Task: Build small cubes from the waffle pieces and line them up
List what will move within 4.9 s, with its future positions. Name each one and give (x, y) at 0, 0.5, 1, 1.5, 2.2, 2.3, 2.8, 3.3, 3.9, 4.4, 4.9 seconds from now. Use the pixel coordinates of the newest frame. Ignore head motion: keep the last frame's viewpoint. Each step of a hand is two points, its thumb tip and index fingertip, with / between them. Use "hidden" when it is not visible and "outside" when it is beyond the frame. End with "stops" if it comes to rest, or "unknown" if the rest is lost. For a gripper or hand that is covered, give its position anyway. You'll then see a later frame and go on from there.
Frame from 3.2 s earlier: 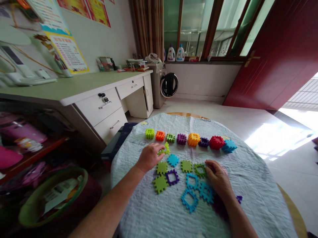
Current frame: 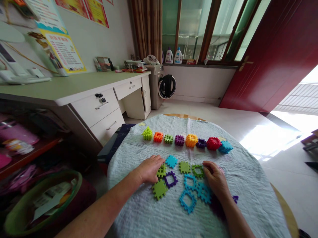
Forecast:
green grid waffle square: (161, 169) (160, 170) (162, 188) (160, 186) (170, 135) stops
green solid waffle square: (161, 173) (160, 172) (162, 190) (160, 187) (170, 136) (171, 136) (172, 137) hidden hidden hidden hidden
green solid waffle square: (160, 190) (160, 190) (160, 190) (161, 189) (170, 138) (170, 138) (172, 138) hidden hidden hidden hidden
left hand: (157, 178)/(165, 167) (157, 178)/(160, 169) (161, 198)/(162, 185) (159, 195)/(160, 183) (167, 140)/(171, 133) (167, 141)/(171, 134) (167, 144)/(171, 138) (169, 145)/(174, 131) (158, 167)/(159, 162) stops
right hand: (204, 168)/(202, 165) (204, 168)/(202, 165) (204, 168)/(202, 165) (204, 168)/(203, 165) (204, 168)/(202, 165) (204, 167)/(202, 165) (204, 167)/(203, 165) (204, 167)/(203, 165) (205, 167)/(202, 163) (201, 178)/(195, 166) (203, 165)/(202, 164)

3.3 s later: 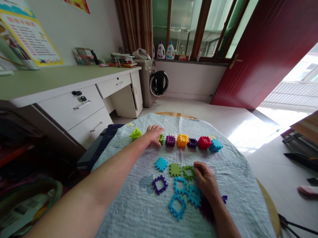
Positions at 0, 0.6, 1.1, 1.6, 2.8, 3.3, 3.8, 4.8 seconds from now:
green solid waffle square: (175, 170) (175, 170) (175, 170) (175, 170) (175, 170) (174, 169) (160, 136) hidden
green square waffle frame: (189, 173) (189, 173) (188, 172) (192, 168) (175, 168) (174, 166) (160, 134) (159, 137)
left hand: (159, 147)/(165, 131) (146, 172)/(148, 166) stops
right hand: (195, 169)/(193, 166) (196, 169)/(193, 164) (192, 179)/(186, 168) (194, 166)/(193, 165) (180, 174)/(173, 164) (177, 174)/(174, 165) (161, 140)/(161, 133) (186, 188)/(181, 181)

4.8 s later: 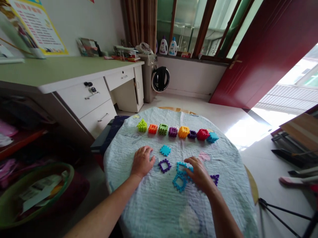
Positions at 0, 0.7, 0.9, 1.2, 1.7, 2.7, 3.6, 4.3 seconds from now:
blue square waffle frame: (181, 168) (184, 166) (184, 173) (183, 165) (182, 164) (182, 164) (181, 164) (188, 153)
blue grid waffle square: (190, 173) (190, 173) (190, 173) (190, 173) (190, 173) (190, 173) (182, 162) (188, 151)
right hand: (186, 169)/(182, 163) (184, 174)/(184, 163) (184, 179)/(183, 169) (183, 172)/(183, 164) (182, 179)/(176, 175) (173, 191)/(172, 180) (180, 166)/(182, 159) (187, 156)/(186, 153)

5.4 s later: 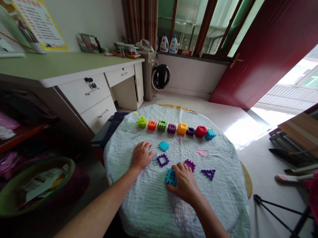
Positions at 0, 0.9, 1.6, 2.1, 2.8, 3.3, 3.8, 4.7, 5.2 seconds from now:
blue solid waffle square: (163, 146) (163, 146) (163, 146) (163, 146) (176, 145) (214, 130) stops
blue square waffle frame: (171, 177) (214, 132) (210, 131) hidden hidden hidden hidden hidden hidden
blue grid waffle square: (171, 175) (214, 131) (211, 131) (212, 130) (212, 130) hidden hidden hidden hidden
blue square waffle frame: (171, 179) (214, 134) (210, 133) hidden hidden hidden hidden hidden hidden
magenta solid waffle square: (189, 165) (189, 165) (189, 165) (189, 165) (189, 165) (189, 165) (189, 165) (185, 163) (175, 150)
right hand: (170, 185)/(171, 174) (214, 137)/(212, 129) (213, 137)/(207, 128) (204, 141)/(200, 139) (177, 151)/(175, 142) (217, 135)/(213, 126) unknown

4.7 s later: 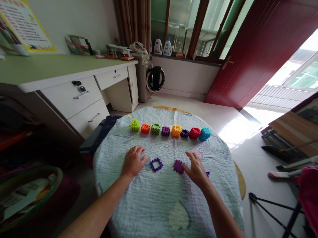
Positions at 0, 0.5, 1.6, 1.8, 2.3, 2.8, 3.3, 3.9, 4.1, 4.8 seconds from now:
magenta solid waffle square: (179, 167) (169, 153) (134, 135) (139, 134) (166, 128) stops
left hand: (145, 155)/(145, 151) (145, 156)/(146, 151) (134, 140)/(137, 133) (138, 140)/(140, 133) (166, 133)/(166, 127) (165, 130)/(166, 127) (167, 135)/(168, 130) (168, 133)/(169, 125) (162, 138)/(165, 134) (150, 151)/(155, 150)
right hand: (183, 165)/(183, 154) (173, 158)/(172, 147) (177, 156)/(174, 153) (177, 156)/(174, 154) (178, 156)/(174, 153) (179, 157)/(174, 153) (178, 157)/(174, 154) (178, 156)/(174, 154) (178, 156)/(174, 154) (161, 172)/(155, 165)

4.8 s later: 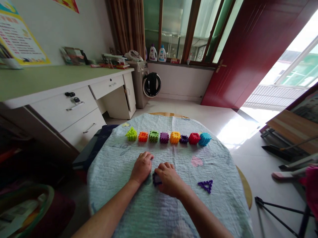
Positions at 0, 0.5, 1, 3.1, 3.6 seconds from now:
dark purple square waffle frame: (157, 179) (185, 136) (183, 137) hidden hidden
dark purple triangle waffle piece: (206, 186) (206, 186) (206, 186) (183, 138) (184, 137)
right hand: (161, 185)/(155, 177) (190, 140)/(185, 134) (186, 142)/(181, 136) (183, 136)/(185, 142) (188, 153)/(189, 156)

